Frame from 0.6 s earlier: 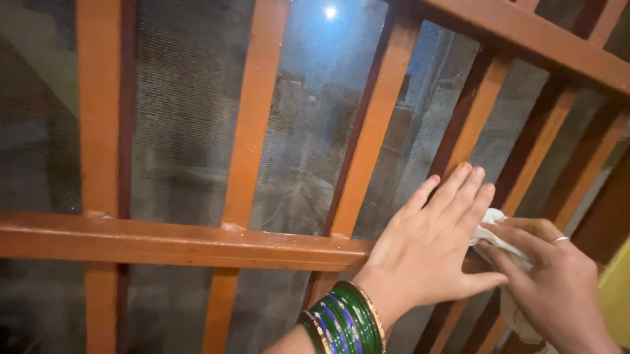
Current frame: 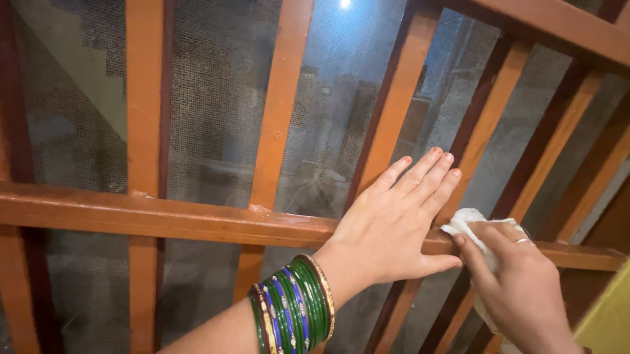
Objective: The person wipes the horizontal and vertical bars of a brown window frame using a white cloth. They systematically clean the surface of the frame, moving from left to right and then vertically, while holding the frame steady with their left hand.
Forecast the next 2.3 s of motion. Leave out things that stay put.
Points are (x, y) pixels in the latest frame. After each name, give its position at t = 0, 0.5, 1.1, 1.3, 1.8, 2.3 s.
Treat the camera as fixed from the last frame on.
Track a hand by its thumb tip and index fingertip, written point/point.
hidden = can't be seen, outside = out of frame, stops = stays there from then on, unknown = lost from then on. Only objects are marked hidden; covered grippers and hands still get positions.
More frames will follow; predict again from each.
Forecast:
white cloth: (478, 234) (488, 235) (463, 214) (477, 190) (504, 110) (463, 214)
left hand: (460, 262)/(450, 168) (472, 259)/(458, 150) (474, 259)/(454, 153) (472, 260)/(455, 156) (476, 252)/(454, 156) (470, 205)/(444, 116)
right hand: (464, 240)/(468, 229) (484, 242)/(487, 228) (448, 236)/(445, 208) (460, 206)/(463, 179) (490, 129)/(496, 101) (442, 242)/(444, 211)

